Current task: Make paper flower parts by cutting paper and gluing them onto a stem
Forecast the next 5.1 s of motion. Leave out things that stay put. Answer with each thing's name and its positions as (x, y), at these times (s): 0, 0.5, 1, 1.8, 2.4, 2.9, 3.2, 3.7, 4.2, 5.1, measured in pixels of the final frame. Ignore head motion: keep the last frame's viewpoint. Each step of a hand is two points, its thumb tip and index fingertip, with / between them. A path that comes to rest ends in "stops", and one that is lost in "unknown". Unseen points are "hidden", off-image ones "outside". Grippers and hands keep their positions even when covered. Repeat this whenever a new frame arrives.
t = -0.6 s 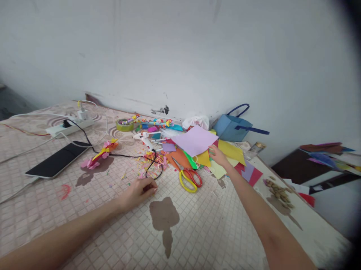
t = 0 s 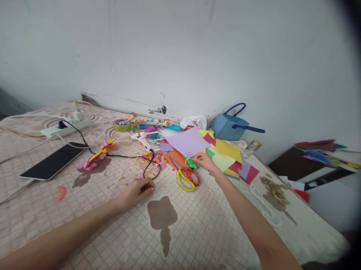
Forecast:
large lilac paper sheet: (189, 142) (189, 142) (196, 144) (167, 201) (166, 214) (167, 211) (151, 192) (148, 193) (142, 198) (142, 197)
short white string: (190, 162) (200, 163) hidden hidden hidden hidden hidden hidden hidden hidden
left hand: (154, 188)/(153, 192) (167, 177)/(167, 180) (188, 158)/(190, 159) (178, 267)/(182, 261) (145, 193)/(147, 186) (147, 184)/(145, 174) (136, 171)/(131, 163) (132, 172)/(128, 166) (126, 182)/(127, 173) unknown
right hand: (193, 159)/(197, 160) (209, 156)/(210, 160) (224, 155)/(226, 162) (196, 166)/(195, 168) (184, 169)/(184, 167) (185, 166)/(185, 166) (184, 166)/(185, 161) (181, 204)/(178, 203) (173, 235)/(166, 216) (175, 229)/(170, 232)

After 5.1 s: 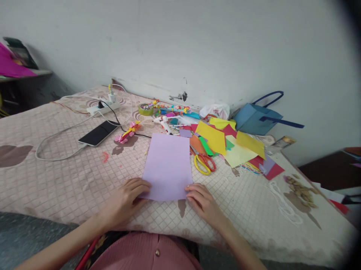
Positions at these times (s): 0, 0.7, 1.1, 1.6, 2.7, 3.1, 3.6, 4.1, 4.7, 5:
right hand: (191, 199)/(186, 200) (184, 189)/(187, 194) (182, 189)/(187, 193) (186, 188)/(189, 194) (193, 191)/(193, 190) (194, 192)/(193, 188) (170, 215)/(163, 197) (172, 212)/(168, 192) (175, 194)/(175, 200) (175, 199)/(180, 206)

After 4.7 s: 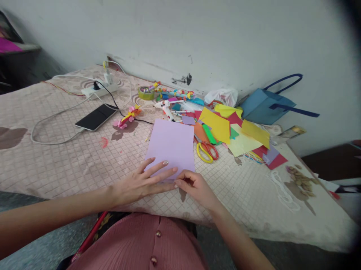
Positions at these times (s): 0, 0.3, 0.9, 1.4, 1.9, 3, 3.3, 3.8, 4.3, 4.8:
left hand: (153, 185)/(175, 187) (155, 182)/(179, 197) (149, 176)/(153, 166) (148, 176)/(144, 178) (146, 175)/(140, 177) (149, 188)/(170, 185) (149, 188)/(169, 183) (149, 192)/(168, 184) (127, 194)/(142, 177) (125, 182)/(136, 166)
right hand: (177, 181)/(177, 186) (177, 185)/(182, 192) (200, 182)/(199, 177) (192, 180)/(195, 185) (193, 180)/(197, 186) (196, 181)/(197, 184) (171, 202)/(166, 185) (166, 206)/(166, 183) (188, 205)/(189, 186) (209, 192)/(205, 179)

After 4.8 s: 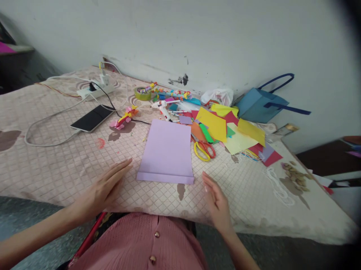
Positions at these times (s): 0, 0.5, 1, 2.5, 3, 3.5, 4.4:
red and yellow scissors: (201, 149) (200, 147) (214, 152) (215, 190) stops
left hand: (123, 183)/(134, 166) (165, 177)/(181, 179) (173, 183)/(186, 173) (184, 183)/(198, 183) (181, 182)/(195, 182) stops
right hand: (206, 190)/(203, 177) (200, 150)/(204, 146) (215, 156)/(217, 154) (217, 197)/(216, 187) (217, 195)/(217, 185) (219, 195)/(220, 189) (218, 194)/(220, 188)

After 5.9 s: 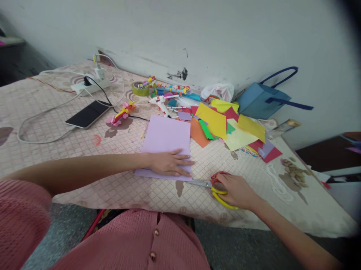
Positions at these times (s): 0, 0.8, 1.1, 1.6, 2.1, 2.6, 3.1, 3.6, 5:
red and yellow scissors: (213, 187) (212, 187) (212, 187) (210, 187) (208, 187) (206, 188) (205, 187) (204, 188) (204, 191)
left hand: (180, 177)/(192, 179) (180, 177)/(192, 178) (179, 177)/(192, 179) (176, 177)/(190, 178) (176, 177)/(190, 178) (176, 177)/(190, 178) (176, 176)/(190, 178) (176, 176)/(190, 178) (167, 177)/(182, 177)
right hand: (215, 191)/(217, 185) (215, 192)/(217, 185) (215, 192)/(217, 185) (214, 192)/(214, 185) (212, 193)/(212, 184) (211, 193)/(210, 184) (210, 192)/(209, 184) (208, 193)/(208, 184) (205, 197)/(208, 188)

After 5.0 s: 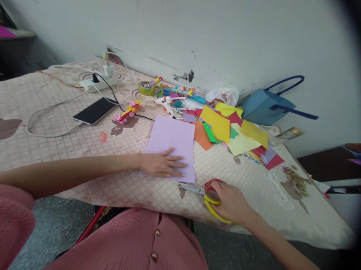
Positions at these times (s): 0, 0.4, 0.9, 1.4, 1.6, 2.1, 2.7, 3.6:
red and yellow scissors: (206, 194) (206, 193) (206, 192) (208, 193) (206, 192) (201, 190) (201, 190) (198, 189)
left hand: (171, 178)/(185, 178) (174, 178)/(176, 175) (173, 175)/(172, 175) (173, 174)/(172, 175) (173, 174)/(171, 175) (169, 179)/(182, 180) (168, 178)/(182, 179) (165, 176)/(178, 177)
right hand: (207, 200)/(210, 191) (207, 200)/(211, 192) (208, 199)/(211, 190) (210, 199)/(213, 191) (210, 198)/(212, 190) (204, 195)/(206, 188) (204, 196)/(205, 187) (202, 194)/(203, 185)

